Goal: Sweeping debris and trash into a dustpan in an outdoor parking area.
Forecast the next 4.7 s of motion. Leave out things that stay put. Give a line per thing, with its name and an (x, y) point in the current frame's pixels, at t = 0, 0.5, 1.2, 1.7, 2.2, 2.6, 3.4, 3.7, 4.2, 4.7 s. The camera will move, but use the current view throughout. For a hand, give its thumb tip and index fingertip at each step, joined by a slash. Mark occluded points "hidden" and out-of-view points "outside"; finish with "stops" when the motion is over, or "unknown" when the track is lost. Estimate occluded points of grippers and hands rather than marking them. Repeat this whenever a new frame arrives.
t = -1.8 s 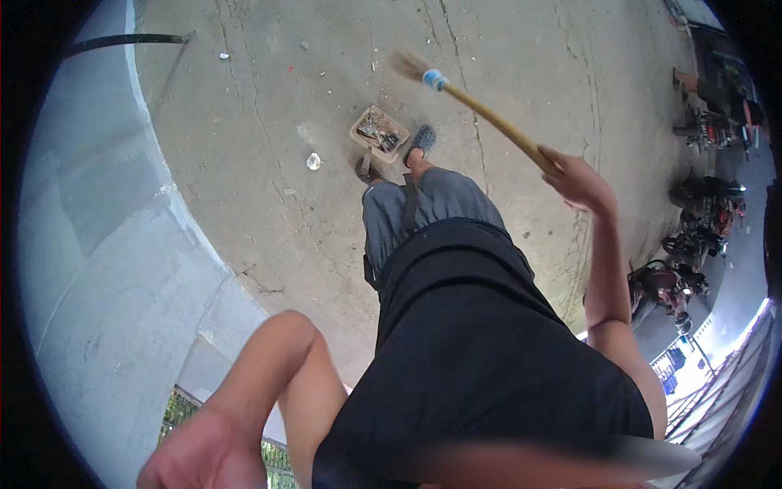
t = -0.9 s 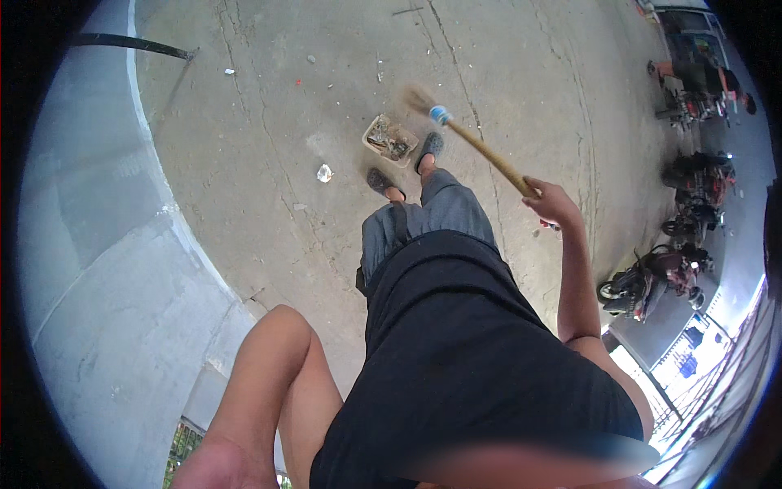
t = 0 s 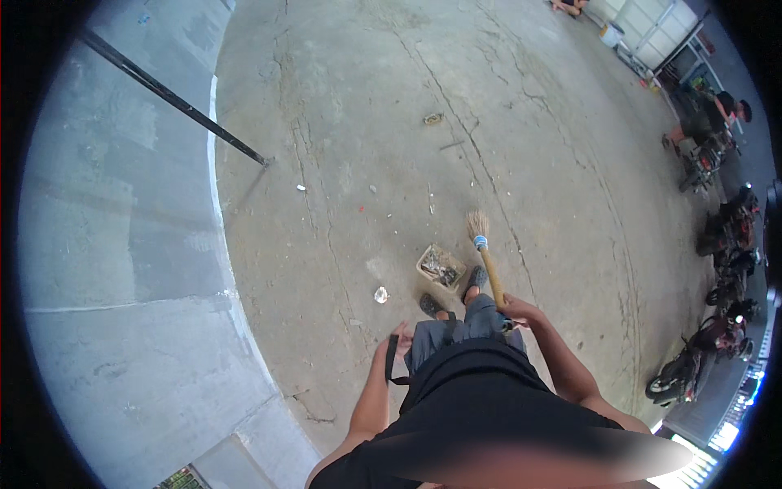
stick broom with wooden handle and blue collar: (489, 264) (484, 257) (484, 262) (491, 263) (509, 251) (527, 235) (514, 281) (537, 241) (498, 137) (494, 148)
dried leaf clump: (433, 119) (433, 119) (433, 119) (433, 119) (433, 119) (433, 119) (433, 119) (433, 119) (433, 119) (484, 66)
left hand: (422, 317)/(421, 314) (517, 297)/(517, 291) (514, 311)/(510, 307) (524, 316)/(524, 297) (479, 279)/(462, 255) (435, 285)/(418, 284) (444, 287)/(433, 284) (446, 288)/(434, 287) (443, 296)/(433, 300) (443, 298)/(433, 301)
right hand: (495, 309)/(496, 305) (513, 289)/(511, 289) (498, 293)/(492, 302) (494, 280)/(485, 289) (521, 256)/(514, 261) (530, 282)/(532, 286) (547, 331)/(555, 323) (564, 287)/(571, 285) (524, 166)/(526, 166) (519, 175)/(521, 178)

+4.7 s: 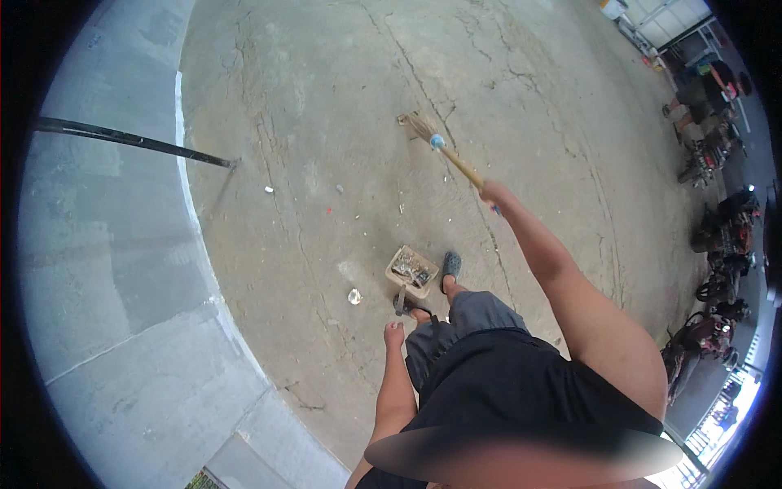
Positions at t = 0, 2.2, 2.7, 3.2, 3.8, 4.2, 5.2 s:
stick broom with wooden handle and blue collar: (456, 161) (491, 294) (479, 314) (492, 298) (458, 204) (446, 148) (499, 252)
dried leaf clump: (404, 120) (402, 165) (402, 165) (402, 165) (405, 147) (407, 137) (417, 265)
right hand: (485, 195)/(487, 196) (500, 334)/(504, 321) (511, 359)/(521, 339) (503, 338)/(508, 333) (494, 254)/(495, 239) (468, 169)/(473, 170) (564, 270)/(549, 251)

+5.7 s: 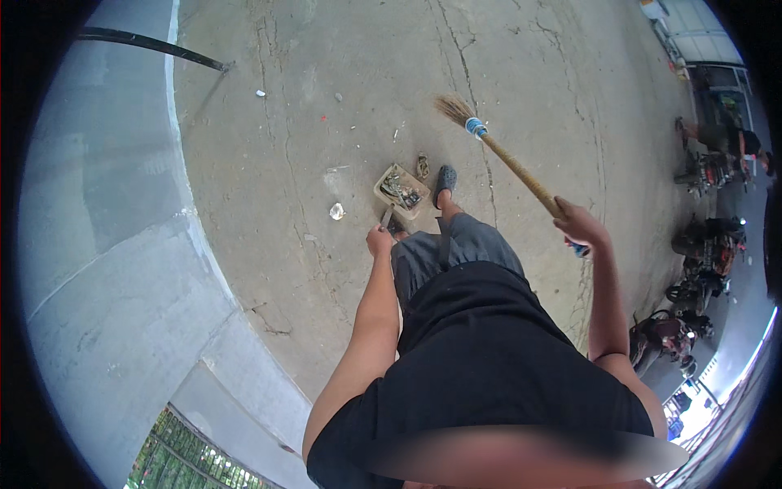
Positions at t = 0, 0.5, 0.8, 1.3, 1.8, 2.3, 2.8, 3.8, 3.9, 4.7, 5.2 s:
stick broom with wooden handle and blue collar: (511, 164) (452, 266) (468, 246) (509, 199) (532, 149) (523, 217) (560, 146) (554, 181) (557, 180) (532, 204) (539, 137)
beige long-handled dustpan: (401, 191) (389, 197) (390, 199) (388, 198) (416, 183) stops
dried leaf clump: (423, 167) (410, 186) (404, 197) (403, 189) (424, 174) (448, 135) (481, 86) stops
thin dark stick: (453, 106) (453, 106) (453, 106) (453, 106) (453, 106) (443, 167) (445, 167) (431, 182) (431, 182) hidden hidden
white straw: hidden hidden hidden hidden hidden hidden hidden (471, 125) (477, 118) (489, 107) (464, 156)
left hand: (383, 227)/(381, 225) (394, 230)/(392, 226) (382, 229)/(378, 225) (384, 230)/(381, 226) (406, 222)/(402, 219) (419, 213)/(412, 211) (413, 221)/(408, 218) (417, 219)/(411, 216) stops
right hand: (556, 224)/(555, 206) (501, 315)/(502, 294) (516, 320)/(521, 296) (522, 266)/(529, 261) (553, 200)/(556, 193) (584, 257)/(578, 242) (586, 201)/(587, 185) (590, 240)/(588, 221) (589, 238)/(589, 219) (599, 248)/(594, 221) (565, 182)/(567, 172)

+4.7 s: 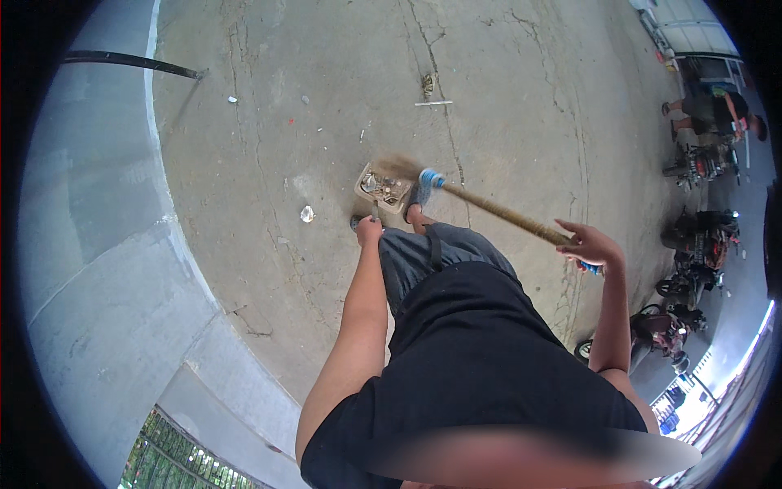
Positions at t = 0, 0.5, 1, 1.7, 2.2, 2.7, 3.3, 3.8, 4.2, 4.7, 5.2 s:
stick broom with wooden handle and blue collar: (484, 204) (496, 130) (468, 217) (488, 198) (425, 258) (444, 232) (382, 274) (381, 244) (369, 232) (363, 267) (355, 258)
beige long-handled dustpan: (384, 187) (383, 186) (380, 185) (383, 188) (356, 205) (328, 224) (321, 215) (316, 215) (316, 225) stops
dried leaf clump: (428, 86) (428, 86) hidden hidden hidden (325, 237) (317, 227) (307, 222) (304, 231) stops
white straw: (433, 103) (407, 157) hidden hidden hidden (338, 218) (326, 208) (329, 217) (331, 227) stops
left hand: (377, 219)/(372, 217) (380, 219)/(372, 219) (381, 217)/(374, 214) (367, 231)/(363, 226) unknown
right hand: (561, 252)/(557, 221) (526, 179)/(529, 168) (546, 252)/(535, 227) (570, 259)/(562, 226) (511, 318)/(511, 289) (484, 297)/(495, 291) (424, 335)/(429, 311) (435, 317)/(441, 289) (415, 285)/(414, 260) (426, 329)/(427, 302) (412, 300)/(407, 273)

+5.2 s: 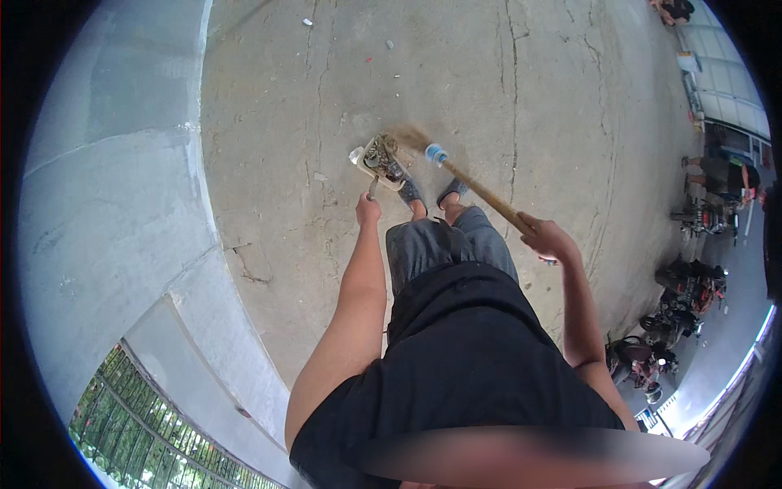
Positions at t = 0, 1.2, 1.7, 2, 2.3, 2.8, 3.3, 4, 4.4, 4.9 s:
stick broom with wooden handle and blue collar: (472, 185) (427, 154) (428, 233) (444, 210) (491, 188) (511, 298) (479, 343) (428, 331) (424, 327) (457, 318)
beige long-handled dustpan: (385, 161) (361, 208) (360, 213) (354, 211) (365, 204) (363, 200) (379, 215) (378, 234) (377, 232) (362, 241)
crumpled white wrapper: (357, 155) (357, 155) (351, 184) (348, 199) (359, 181) (350, 158) (380, 163) (392, 209) (386, 207) (382, 218)
white straw: (398, 165) (372, 201) (369, 205) (367, 207) (380, 202) (382, 200) (391, 227) hidden hidden hidden
clear plastic cup: hidden hidden hidden hidden hidden (461, 257) (461, 257) (395, 258) (376, 272) (352, 251)
left hand: (372, 199)/(368, 193) (357, 252)/(348, 245) (359, 249)/(351, 249) (355, 258)/(347, 256) (334, 256)/(332, 253) (300, 223)/(303, 223) (326, 226)/(323, 221) (362, 252)/(358, 244) (356, 252)/(354, 241) (332, 256)/(332, 245)
right hand: (526, 236)/(523, 210) (487, 203)/(477, 180) (506, 255)/(492, 229) (530, 256)/(527, 229) (538, 262)/(544, 242) (499, 348)/(508, 339) (459, 367)/(459, 365) (439, 390)/(445, 377) (447, 394)/(453, 379) (458, 384)/(467, 370)

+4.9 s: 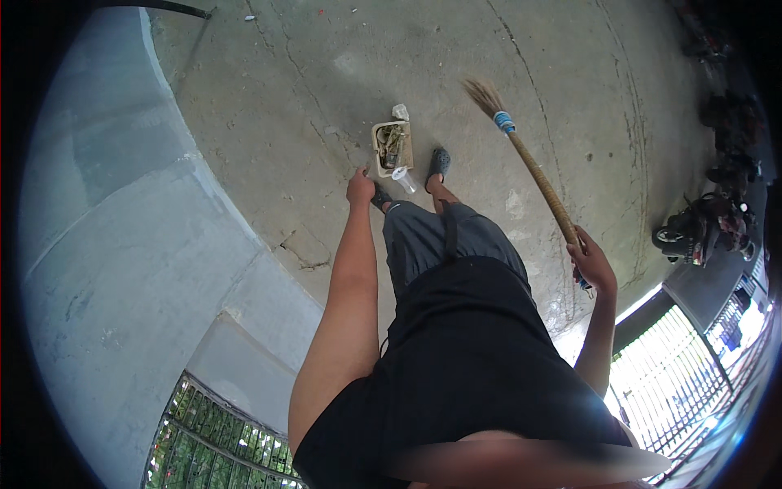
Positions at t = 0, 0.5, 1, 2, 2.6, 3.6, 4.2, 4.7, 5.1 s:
stick broom with wooden handle and blue collar: (530, 164) (503, 214) (479, 224) (475, 226) (480, 210) (435, 194) (428, 149) (383, 241) (376, 255)
beige long-handled dustpan: (392, 148) (364, 167) (350, 177) (345, 179) (348, 173) (360, 144) (352, 161) (343, 187) (337, 190)
crumpled white wrapper: (401, 112) (397, 115) (397, 115) (397, 115) (397, 115) hidden (360, 142) (348, 161) (347, 165)
clear plastic cup: (403, 180) (403, 180) (403, 180) (376, 167) (380, 166) hidden (381, 145) (376, 161) (375, 158)
left hand: (368, 178)/(364, 168) (343, 192)/(342, 181) (330, 199)/(329, 189) (330, 198)/(327, 188) (331, 188)/(328, 185) (352, 174)/(349, 176) (334, 211)/(333, 211) (342, 218)/(339, 221) (337, 220)/(335, 222)
right hand: (569, 248)/(573, 228) (517, 280)/(527, 265) (482, 284)/(493, 272) (480, 283)/(488, 272) (491, 278)/(504, 267) (503, 251)/(505, 229) (476, 225)/(484, 195) (429, 296)/(431, 270) (432, 323)/(439, 297)

